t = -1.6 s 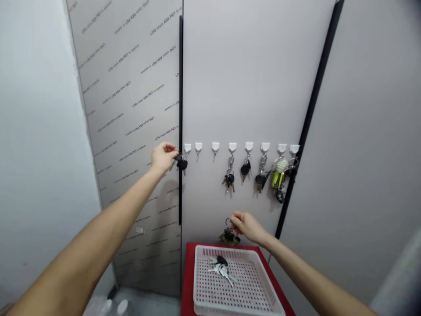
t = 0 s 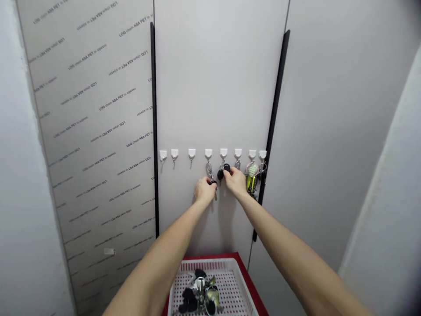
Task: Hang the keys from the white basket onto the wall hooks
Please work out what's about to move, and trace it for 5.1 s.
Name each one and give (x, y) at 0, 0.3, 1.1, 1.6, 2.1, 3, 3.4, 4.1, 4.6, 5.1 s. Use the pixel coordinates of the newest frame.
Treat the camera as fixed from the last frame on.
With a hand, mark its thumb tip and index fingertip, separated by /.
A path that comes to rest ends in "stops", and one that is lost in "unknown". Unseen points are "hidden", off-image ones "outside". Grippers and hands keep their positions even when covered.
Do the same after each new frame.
lime green tag keychain with black strap: (251, 180) (251, 180) (251, 180) (251, 180) (254, 179) (248, 188) (249, 163) (242, 188) (253, 178) (247, 199)
black and brass keys on metal clasp: (211, 179) (216, 182) (208, 238) (208, 293) hidden hidden hidden hidden hidden hidden
dark keys on metal clasp: (237, 165) (237, 165) (237, 165) (237, 165) (241, 178) (240, 178) (241, 151) (235, 179) (240, 149) (238, 149)
key with black fob: (224, 171) (226, 161) (217, 230) (215, 286) hidden hidden hidden hidden hidden hidden
left hand: (214, 185)/(212, 184) (214, 174)/(215, 174) (211, 227)/(213, 232) (205, 284)/(210, 282) (244, 185)/(236, 180) (242, 177)/(242, 174) (243, 146)/(240, 143) (238, 177)/(236, 173) (241, 145)/(239, 142) (238, 146)/(237, 143)
right hand: (225, 170)/(224, 174) (226, 158)/(225, 162) (217, 235)/(214, 237) (222, 285)/(218, 284) (251, 178)/(258, 168) (252, 183)/(247, 176) (254, 156)/(251, 151) (246, 178)/(241, 173) (256, 169)/(251, 165) (250, 192)/(243, 186)

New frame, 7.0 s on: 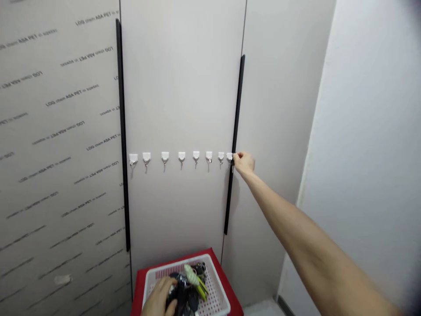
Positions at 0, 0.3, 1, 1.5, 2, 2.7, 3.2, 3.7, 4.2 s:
lime green tag keychain with black strap: (196, 281) (196, 281) (196, 281) (196, 281) (196, 281) (193, 267) (179, 274) (131, 251) (121, 221)
black-headed keys on ring: (233, 164) (215, 235) (205, 287) stops
left hand: (169, 302)/(178, 283) (169, 293)/(172, 278) (168, 225)/(171, 241) (166, 197)/(177, 227) (172, 275)/(172, 282) (180, 258)/(186, 262) (173, 237)/(175, 238) (139, 199)/(137, 208) (130, 179)/(126, 187)
right hand: (235, 154)/(233, 158) (210, 225)/(211, 230) (196, 227)/(201, 245) (196, 198)/(194, 227) (189, 270)/(192, 277) (193, 255)/(192, 254) (183, 260)/(185, 258) (130, 187)/(132, 188) (124, 170)/(128, 174)

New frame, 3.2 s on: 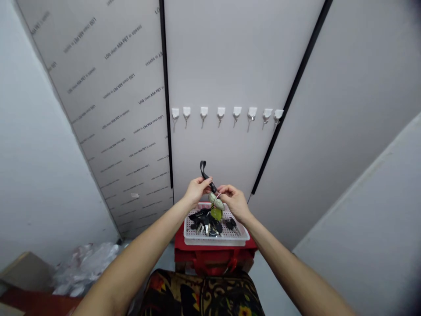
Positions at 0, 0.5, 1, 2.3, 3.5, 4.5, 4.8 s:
lime green tag keychain with black strap: (216, 205) (182, 182) (171, 163) (178, 168) (172, 167) stops
dark keys on metal clasp: hidden hidden hidden hidden (202, 184) (189, 143) (186, 142)
left hand: (212, 180)/(213, 182) (186, 146)/(184, 153) (176, 132)/(173, 138) (174, 167)/(175, 163) (194, 180)/(196, 181) (181, 152)/(184, 148) (187, 168)/(189, 164)
right hand: (220, 197)/(221, 196) (178, 136)/(179, 138) (170, 123)/(172, 129) (209, 212)/(205, 215) (205, 187)/(206, 188) (185, 128)/(183, 133) (192, 143)/(191, 146)

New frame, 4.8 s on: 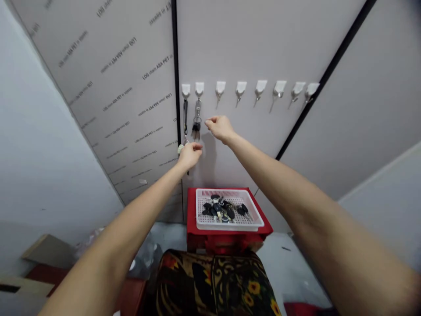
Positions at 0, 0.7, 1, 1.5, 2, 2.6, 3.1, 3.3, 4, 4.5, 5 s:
black and brass keys on metal clasp: hidden (222, 210) (219, 205) (213, 187) (210, 176) (219, 121) (216, 128) stops
key with black fob: hidden hidden hidden hidden hidden hidden hidden hidden (225, 207) (227, 192) (230, 173)
left hand: (200, 154)/(203, 149) (220, 211)/(219, 206) (218, 202)/(219, 199) (210, 183)/(209, 179) (208, 171)/(208, 165) (217, 114)/(219, 116) (212, 132)/(210, 129) (206, 161)/(206, 157) (221, 209)/(222, 206) (231, 201)/(231, 189) (227, 172)/(228, 169)
right hand: (206, 125)/(204, 130) (225, 207)/(222, 208) (224, 200)/(221, 200) (220, 189)/(217, 182) (219, 161)/(220, 166) (219, 91)/(219, 97) (225, 132)/(222, 131) (229, 191)/(226, 190) (234, 211)/(226, 209) (232, 188)/(231, 189) (237, 172)/(235, 170)

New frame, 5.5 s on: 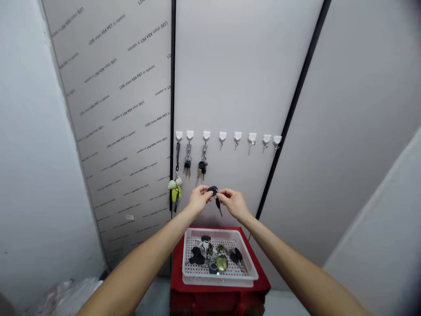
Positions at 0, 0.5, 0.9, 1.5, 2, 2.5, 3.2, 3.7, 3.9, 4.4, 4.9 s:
key with black fob: (214, 194) (214, 171) (219, 174) (222, 152) (221, 155) stops
silver and black key bunch: (206, 242) (206, 242) (206, 242) (206, 242) (206, 242) (205, 244) (217, 224) (225, 204) (229, 195) (238, 201) (235, 193)
left hand: (212, 194)/(211, 192) (212, 167)/(211, 164) (214, 171)/(217, 167) (213, 169)/(216, 164) (204, 205)/(207, 201) (200, 250)/(203, 245) (215, 228)/(217, 227) (219, 202)/(219, 204) (227, 195)/(224, 184) (237, 196)/(242, 195) (237, 188)/(239, 190)
right hand: (218, 194)/(217, 197) (218, 173)/(215, 168) (223, 171)/(224, 175) (224, 143)/(223, 146) (230, 168)/(226, 165) (212, 241)/(206, 240) (220, 219)/(219, 222) (230, 202)/(228, 204) (234, 190)/(231, 191) (239, 191)/(236, 193) (241, 186)/(237, 186)

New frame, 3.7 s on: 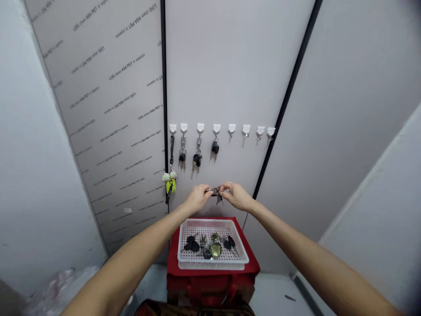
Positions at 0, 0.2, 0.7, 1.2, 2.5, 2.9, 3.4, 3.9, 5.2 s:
silver and black key bunch: (217, 194) (221, 185) (229, 191) (227, 183) (230, 144) stops
black-headed keys on ring: (229, 243) (229, 243) (229, 243) (229, 243) (229, 243) (229, 243) (225, 240) (223, 218) (244, 150)
left hand: (212, 193)/(212, 195) (220, 185)/(217, 176) (228, 186)/(233, 186) (229, 179)/(231, 181) (227, 157)/(226, 146) (211, 212)/(213, 203) (207, 243)/(210, 235) (227, 227)/(227, 214) (231, 170)/(231, 163)
right hand: (222, 193)/(221, 194) (226, 181)/(223, 182) (230, 181)/(227, 183) (233, 177)/(229, 177) (235, 138)/(232, 141) (225, 213)/(221, 211) (223, 240)/(223, 240) (227, 214)/(226, 216) (253, 149)/(251, 144)

